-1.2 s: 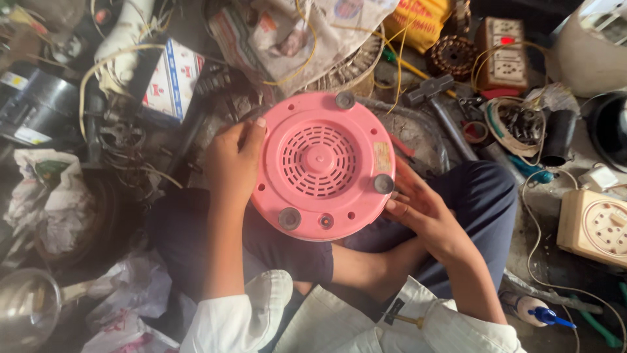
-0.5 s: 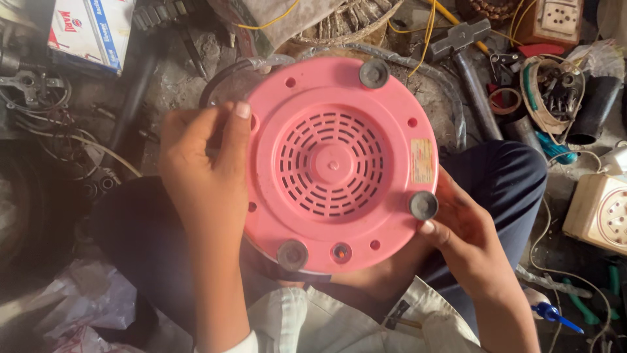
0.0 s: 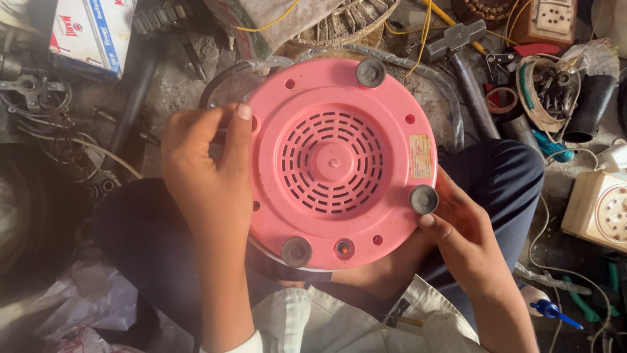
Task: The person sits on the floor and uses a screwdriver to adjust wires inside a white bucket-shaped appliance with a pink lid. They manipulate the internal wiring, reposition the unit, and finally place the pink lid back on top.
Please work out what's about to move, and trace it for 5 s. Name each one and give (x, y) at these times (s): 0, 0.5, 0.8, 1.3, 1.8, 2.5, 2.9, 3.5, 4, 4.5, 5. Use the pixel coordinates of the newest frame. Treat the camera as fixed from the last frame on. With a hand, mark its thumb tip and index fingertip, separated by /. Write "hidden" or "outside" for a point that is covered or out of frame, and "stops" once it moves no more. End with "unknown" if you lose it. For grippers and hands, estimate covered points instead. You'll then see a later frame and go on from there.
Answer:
white bucket-shaped appliance with pink lid: (335, 164) (338, 165) (338, 161) (333, 168) (335, 169) (335, 163) (336, 178) (331, 182) (337, 193) (373, 197) (401, 187)
left hand: (248, 112)/(239, 115) (249, 116)/(244, 119) (255, 117)/(239, 115) (262, 121)/(236, 115) (295, 98)/(273, 73) (352, 114)/(281, 79) (346, 122)/(287, 79) (329, 135)/(312, 90) (241, 143)/(254, 150) (279, 132)/(299, 131) (312, 139)/(330, 131)
right hand: (422, 218)/(425, 163) (426, 215)/(427, 161) (431, 203)/(424, 163) (425, 211)/(424, 161) (426, 213)/(426, 161) (425, 203)/(424, 155) (402, 211)/(405, 148) (318, 147)/(369, 70) (279, 173)/(321, 92) (376, 195)/(405, 189) (463, 246)/(498, 208)

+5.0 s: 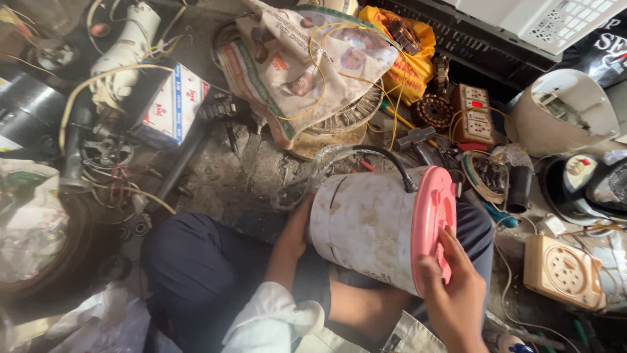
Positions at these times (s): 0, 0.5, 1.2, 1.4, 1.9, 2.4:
white bucket-shaped appliance with pink lid: (380, 227) (393, 233) (281, 183) (292, 188) (335, 196) (337, 205)
left hand: (309, 199)/(321, 193) (330, 200)/(323, 182) (319, 182)/(292, 147) (346, 189)/(323, 159) (369, 200)/(336, 160) (363, 227)/(321, 165)
right hand: (426, 256)/(444, 230) (453, 255)/(469, 239) (344, 208)/(325, 200) (349, 211)/(338, 208) (355, 237)/(361, 224) (384, 319)/(387, 285)

